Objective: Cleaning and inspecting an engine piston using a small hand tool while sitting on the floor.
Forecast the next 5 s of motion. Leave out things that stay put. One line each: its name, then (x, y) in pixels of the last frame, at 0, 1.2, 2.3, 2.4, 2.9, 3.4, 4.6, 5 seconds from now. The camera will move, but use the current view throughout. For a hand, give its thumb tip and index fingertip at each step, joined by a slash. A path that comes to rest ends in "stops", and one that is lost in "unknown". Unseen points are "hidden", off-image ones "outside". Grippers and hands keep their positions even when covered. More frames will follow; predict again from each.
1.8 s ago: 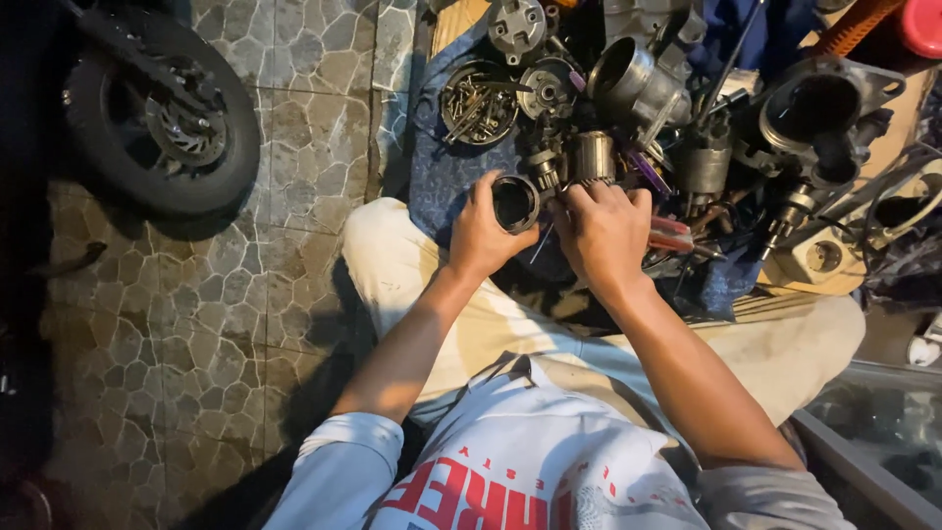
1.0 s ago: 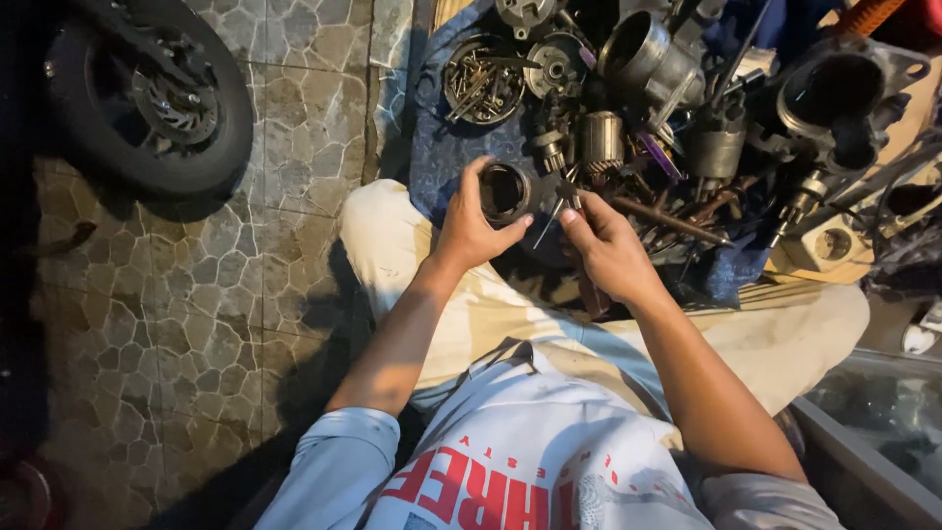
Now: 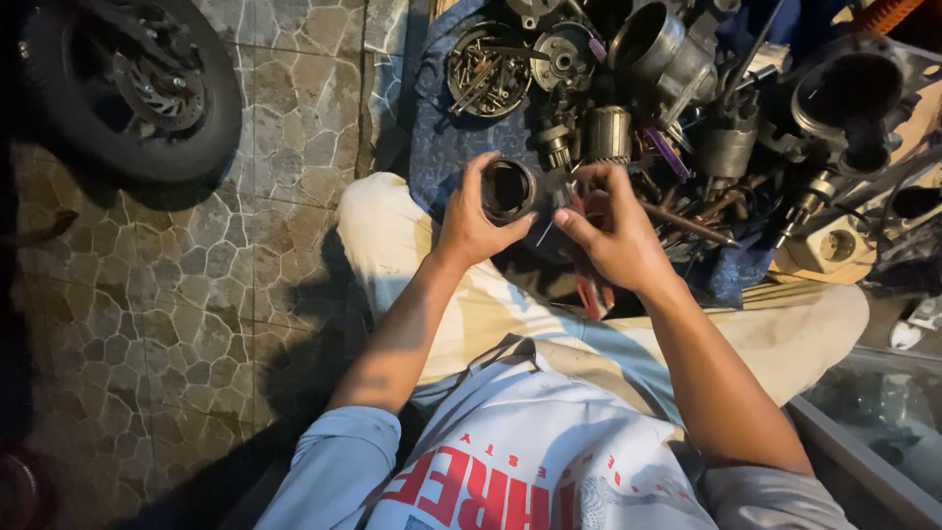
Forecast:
red-handled folding knife: (583, 253) (642, 201) (620, 190) (620, 189) (615, 197) (605, 220) (621, 223) (620, 212)
right hand: (558, 219)/(576, 180) (592, 181)/(569, 175) (557, 194)/(558, 165) (554, 190)/(557, 162) (550, 198)/(557, 166) (549, 207)/(560, 173) (572, 209)/(585, 182) (561, 199)/(570, 174)

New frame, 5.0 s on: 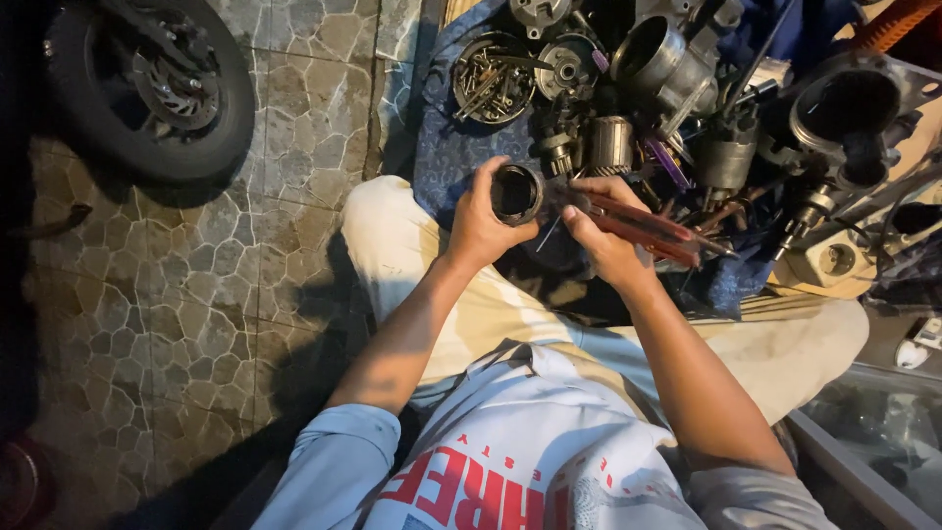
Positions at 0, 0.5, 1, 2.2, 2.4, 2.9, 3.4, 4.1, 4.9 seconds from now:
red-handled folding knife: (621, 222) (613, 227) (605, 251) (601, 253) (603, 254) (601, 259) (596, 259) (589, 261) (568, 267)
right hand: (564, 208)/(573, 184) (562, 210)/(570, 188) (559, 230)/(568, 208) (557, 229)/(571, 205) (560, 221)/(576, 200) (558, 233)/(572, 208) (550, 236)/(564, 213) (547, 233)/(562, 210) (538, 229)/(551, 213)

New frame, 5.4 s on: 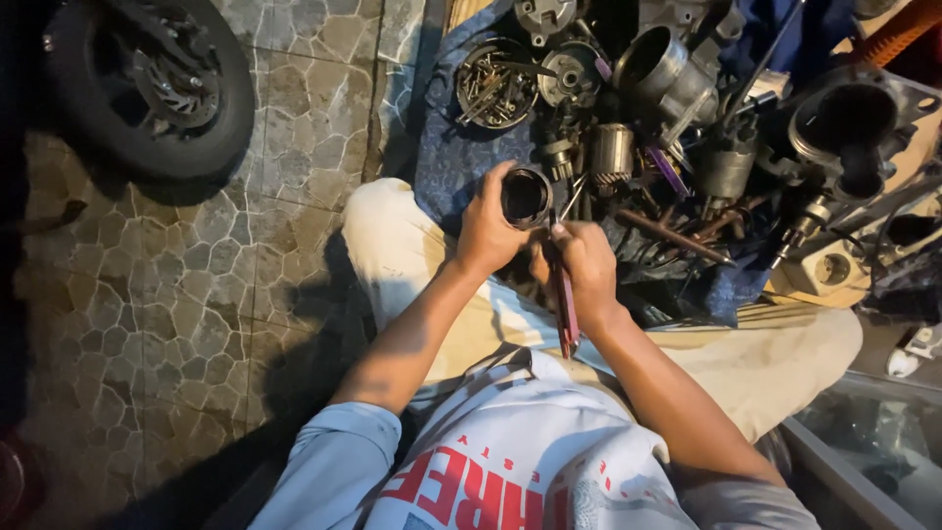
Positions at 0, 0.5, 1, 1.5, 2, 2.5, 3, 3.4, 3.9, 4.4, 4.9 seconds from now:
red-handled folding knife: (564, 275) (558, 278) (551, 284) (560, 276) (556, 280) (558, 277) (563, 275) (565, 272) (582, 253) (595, 248) (588, 236)
right hand: (535, 242)/(549, 226) (535, 241)/(546, 233) (537, 243)/(540, 239) (533, 244)/(555, 226) (533, 244)/(552, 231) (532, 241)/(548, 234) (537, 240)/(551, 222) (562, 228)/(550, 226) (542, 225)/(555, 201) (552, 230)/(559, 203) (547, 220)/(552, 191)

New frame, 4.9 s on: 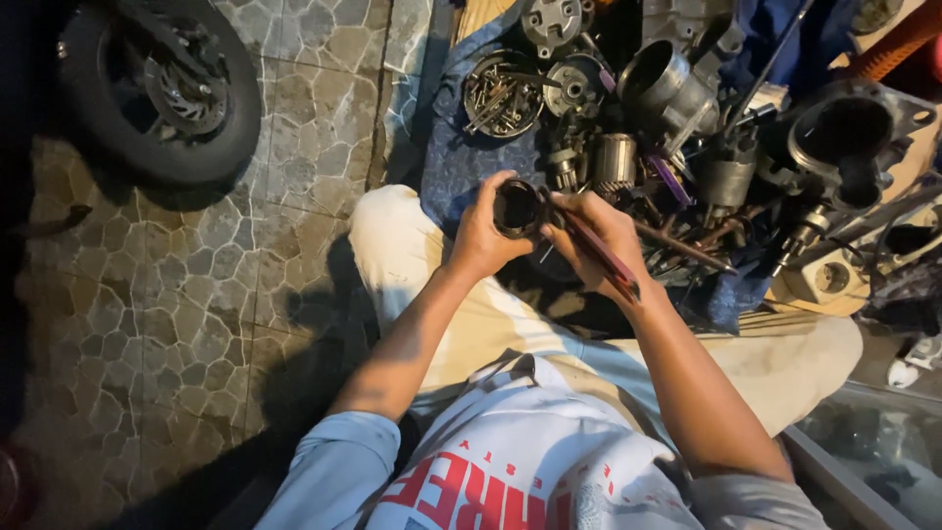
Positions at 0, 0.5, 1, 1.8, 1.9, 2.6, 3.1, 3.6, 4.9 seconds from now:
round metal engine piston: (517, 208) (508, 206) (512, 203) (513, 201) (510, 193) (510, 188) (508, 196) (510, 191) (518, 198)
red-handled folding knife: (589, 244) (595, 240) (585, 243) (618, 261) (617, 259) (592, 260) (562, 266) (577, 260) (605, 242)
left hand: (536, 237)/(513, 172) (532, 236)/(509, 169) (536, 235)/(511, 170) (522, 238)/(507, 156) (518, 231)/(507, 157) (528, 233)/(498, 147) (523, 238)/(507, 163) (521, 240)/(504, 154) (532, 241)/(507, 173)
right hand: (548, 228)/(553, 200) (546, 229)/(551, 202) (542, 225)/(547, 196) (579, 243)/(591, 202) (584, 254)/(591, 203) (604, 300)/(604, 195) (566, 297)/(569, 210) (560, 235)/(568, 207) (559, 221)/(568, 224)

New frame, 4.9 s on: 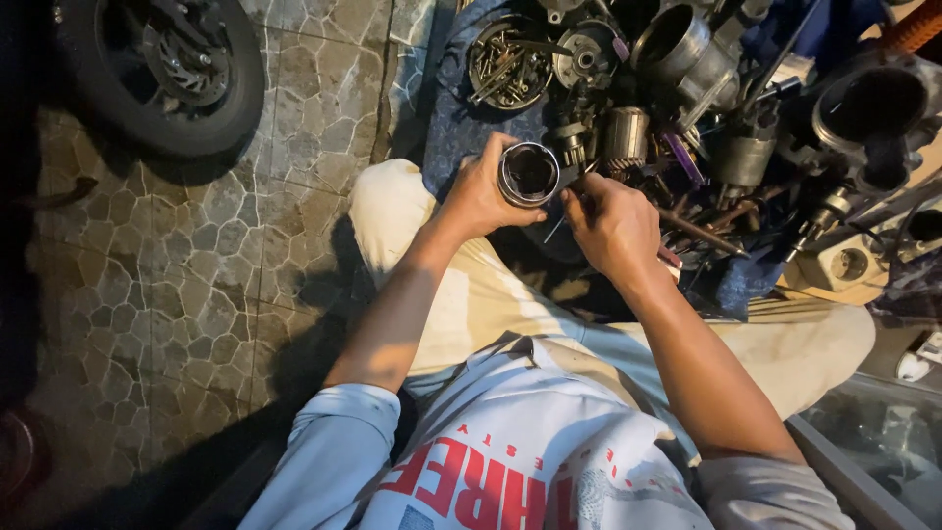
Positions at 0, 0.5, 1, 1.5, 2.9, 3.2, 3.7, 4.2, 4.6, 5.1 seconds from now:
left hand: (541, 219)/(518, 147) (552, 217)/(519, 147) (557, 203)/(520, 148) stops

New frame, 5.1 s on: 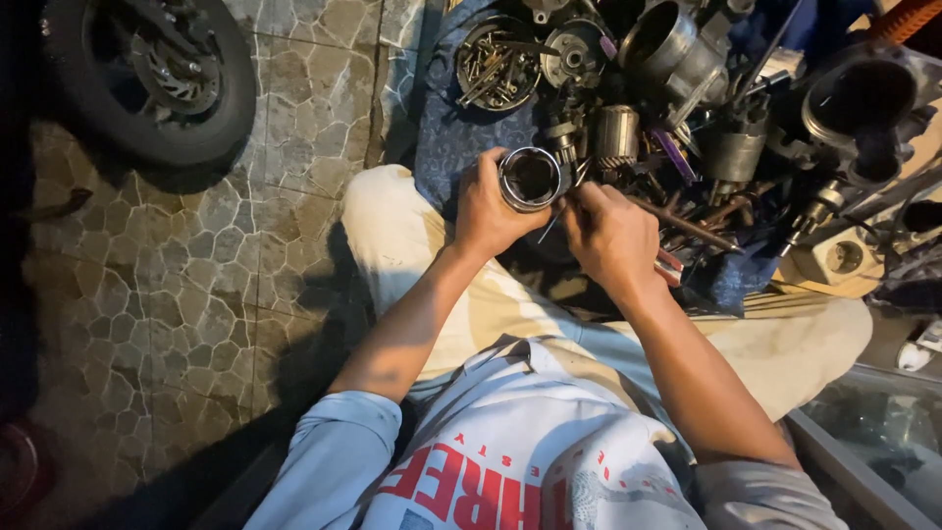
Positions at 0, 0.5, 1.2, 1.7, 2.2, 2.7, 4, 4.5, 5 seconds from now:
right hand: (566, 205)/(581, 210) (565, 206)/(584, 214) (567, 204)/(581, 210) (567, 206)/(582, 208) (567, 200)/(582, 201) stops

